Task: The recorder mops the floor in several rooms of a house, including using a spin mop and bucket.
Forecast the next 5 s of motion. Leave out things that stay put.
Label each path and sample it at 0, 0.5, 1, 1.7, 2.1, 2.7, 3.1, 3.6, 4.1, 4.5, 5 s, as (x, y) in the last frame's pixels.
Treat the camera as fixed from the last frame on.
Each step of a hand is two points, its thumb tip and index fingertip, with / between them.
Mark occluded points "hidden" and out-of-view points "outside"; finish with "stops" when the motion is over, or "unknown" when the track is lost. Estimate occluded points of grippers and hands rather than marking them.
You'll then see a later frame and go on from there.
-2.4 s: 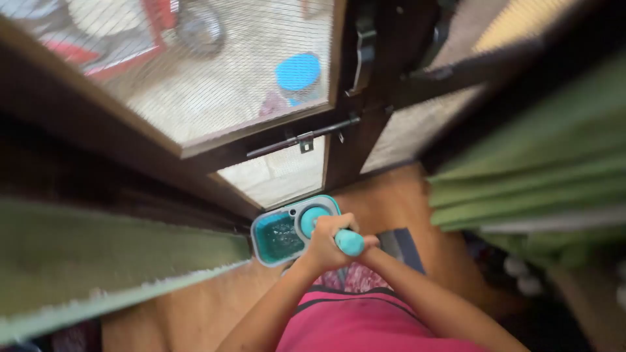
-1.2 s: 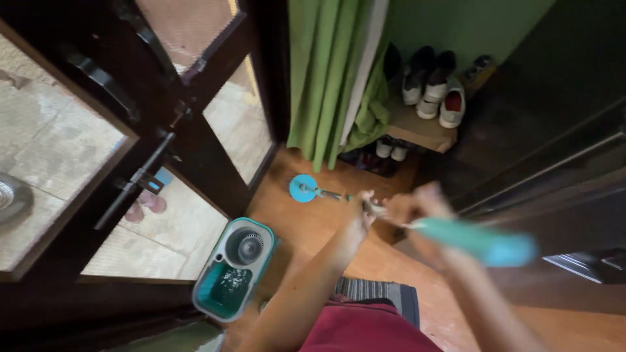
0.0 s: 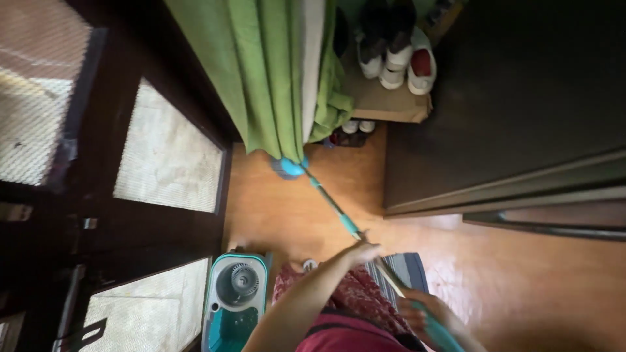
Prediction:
turquoise spin mop: (360, 238) (385, 254) (300, 270) (447, 311) (425, 350) outside outside outside outside outside outside
left hand: (384, 250)/(377, 240) (405, 276)/(397, 270) (308, 261)/(308, 264) (442, 280)/(443, 282) (407, 303)/(408, 307) outside outside outside (487, 319)/(488, 322) outside outside
right hand: (410, 293)/(413, 302) (404, 344)/(409, 337) (349, 306)/(336, 301) outside outside outside outside outside outside outside outside

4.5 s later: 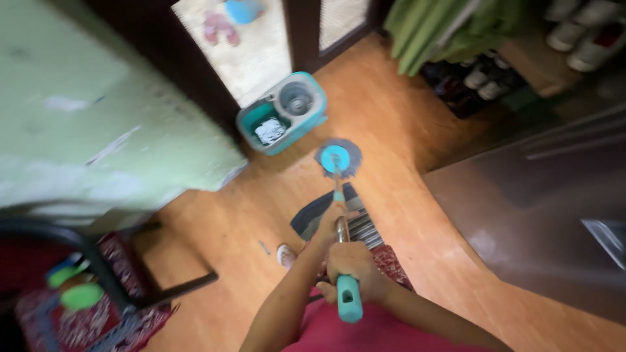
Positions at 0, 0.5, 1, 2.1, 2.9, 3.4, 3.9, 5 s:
turquoise spin mop: (341, 221) (213, 264) (182, 241) (170, 208) (207, 225) (291, 142) (270, 226) outside
left hand: (340, 209)/(343, 210) (230, 249)/(231, 248) (201, 226)/(204, 217) (188, 202)/(193, 203) (227, 214)/(238, 212) (297, 140)/(291, 144) (270, 212)/(273, 212) outside
right hand: (320, 284)/(341, 280) (178, 351)/(195, 329) (156, 293)/(164, 281) (173, 241)/(171, 228) (216, 239)/(213, 224) (323, 145)/(320, 131) (308, 255)/(304, 238) outside

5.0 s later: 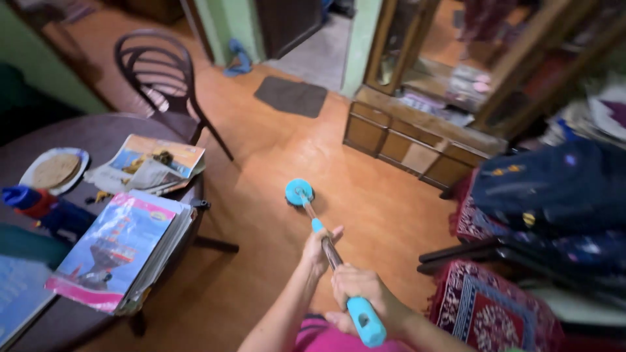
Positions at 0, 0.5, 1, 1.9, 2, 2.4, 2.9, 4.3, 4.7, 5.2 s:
turquoise spin mop: (326, 244) (287, 118) (253, 32) outside outside outside outside outside outside outside
left hand: (328, 234)/(329, 234) (289, 127)/(298, 127) (256, 51)/(266, 54) outside outside outside outside outside outside outside
right hand: (333, 323)/(354, 311) (292, 103)/(303, 103) outside/(261, 2) outside outside outside outside outside outside outside

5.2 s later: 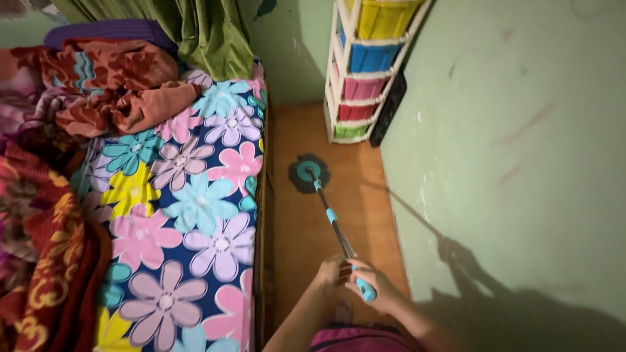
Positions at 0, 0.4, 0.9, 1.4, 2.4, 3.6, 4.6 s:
turquoise spin mop: (335, 227) (321, 132) (306, 51) (302, 40) (394, 146) (453, 321) outside
left hand: (345, 256)/(353, 258) (319, 182)/(321, 180) (317, 76)/(312, 52) (320, 59)/(320, 59) (400, 172)/(398, 169) (447, 323)/(443, 308) outside
right hand: (349, 287)/(355, 282) (327, 169)/(333, 166) (306, 49)/(310, 46) (303, 26)/(308, 30) (403, 117)/(413, 126) outside outside

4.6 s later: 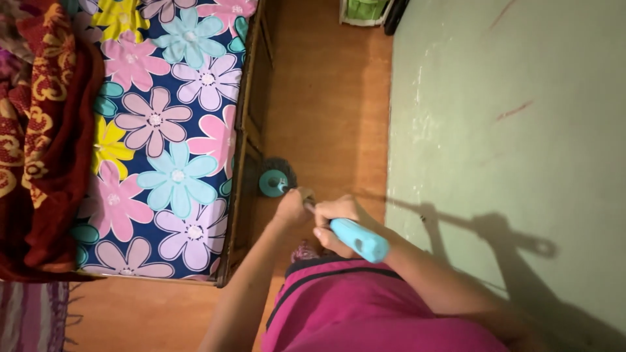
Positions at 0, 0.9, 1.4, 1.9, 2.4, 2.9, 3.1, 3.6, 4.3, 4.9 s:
turquoise spin mop: (309, 205) (360, 318) outside outside outside outside outside outside outside outside
left hand: (314, 206)/(311, 203) (363, 312)/(364, 299) (316, 335)/(312, 329) outside outside outside outside outside outside outside
right hand: (318, 232)/(332, 232) outside outside outside outside outside outside outside outside outside

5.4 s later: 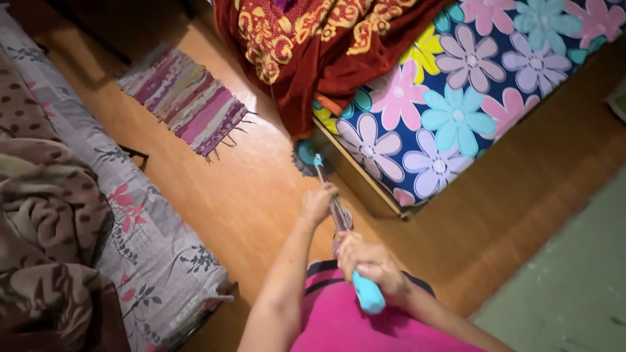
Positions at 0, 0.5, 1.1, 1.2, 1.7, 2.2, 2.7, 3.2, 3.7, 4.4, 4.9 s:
turquoise spin mop: (336, 215) (282, 117) (195, 23) (187, 7) outside outside outside outside (152, 15) (169, 33) outside
left hand: (336, 202)/(338, 196) (285, 125)/(288, 121) (212, 43)/(216, 39) (205, 28)/(209, 22) (185, 2)/outside outside outside (118, 21)/(119, 12) (141, 22)/(140, 10) (132, 43)/(131, 45) (120, 54)/(119, 58)
right hand: (362, 268)/(356, 282) (291, 130)/(297, 144) outside outside outside outside outside (170, 19)/(180, 17) (166, 31)/(181, 44) (196, 50)/(205, 49) (124, 7)/(143, 13)

